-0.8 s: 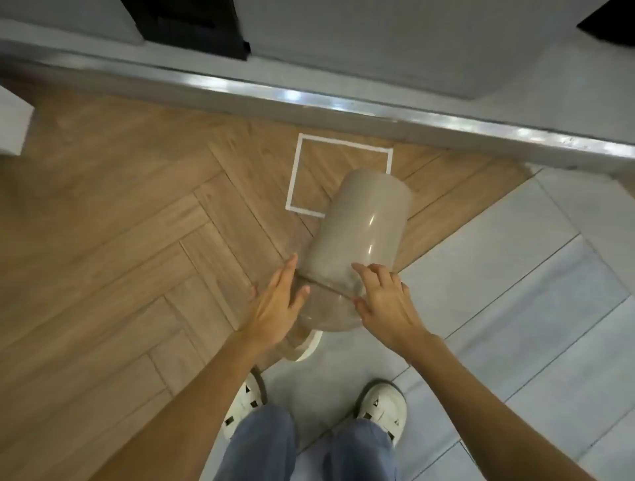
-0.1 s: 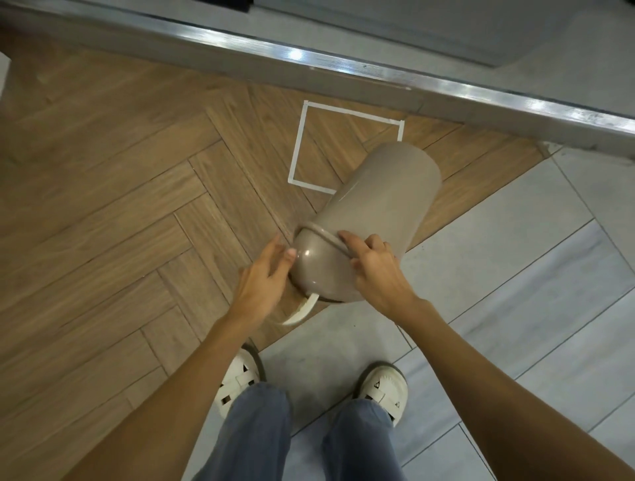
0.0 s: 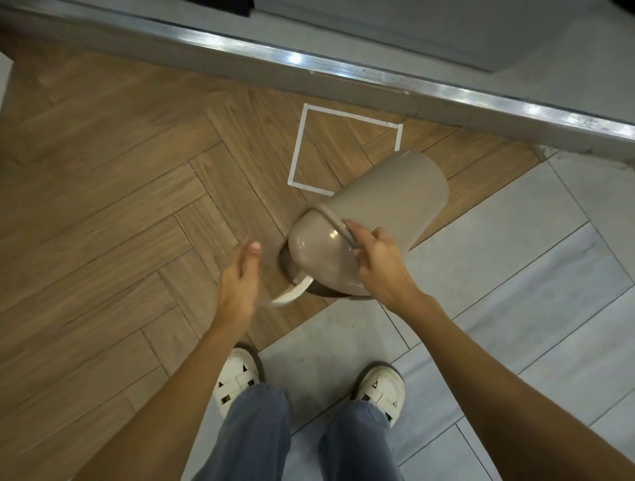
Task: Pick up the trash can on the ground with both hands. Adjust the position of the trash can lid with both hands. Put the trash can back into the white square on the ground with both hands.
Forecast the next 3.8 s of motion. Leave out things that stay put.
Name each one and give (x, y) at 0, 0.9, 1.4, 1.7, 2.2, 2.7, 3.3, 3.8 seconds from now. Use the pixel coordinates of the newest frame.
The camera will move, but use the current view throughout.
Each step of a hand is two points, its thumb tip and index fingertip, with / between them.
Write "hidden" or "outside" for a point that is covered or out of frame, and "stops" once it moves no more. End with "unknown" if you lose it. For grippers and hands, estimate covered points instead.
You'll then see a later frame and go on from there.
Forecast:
beige trash can with white swing lid: (362, 226) (344, 218) (353, 221) (356, 217) (356, 200) (368, 121) (381, 86) (383, 84)
left hand: (256, 243)/(250, 234) (285, 180)/(279, 177) (320, 175)/(294, 160) (294, 178)/(284, 184) (281, 214)/(287, 197) (297, 141)/(300, 129) (312, 101)/(314, 92) (315, 99)/(315, 89)
right hand: (361, 250)/(346, 218) (412, 222)/(407, 190) (413, 254)/(405, 213) (433, 226)/(434, 213) (417, 230)/(418, 206) (425, 159)/(429, 135) (436, 130)/(438, 103) (437, 129)/(440, 102)

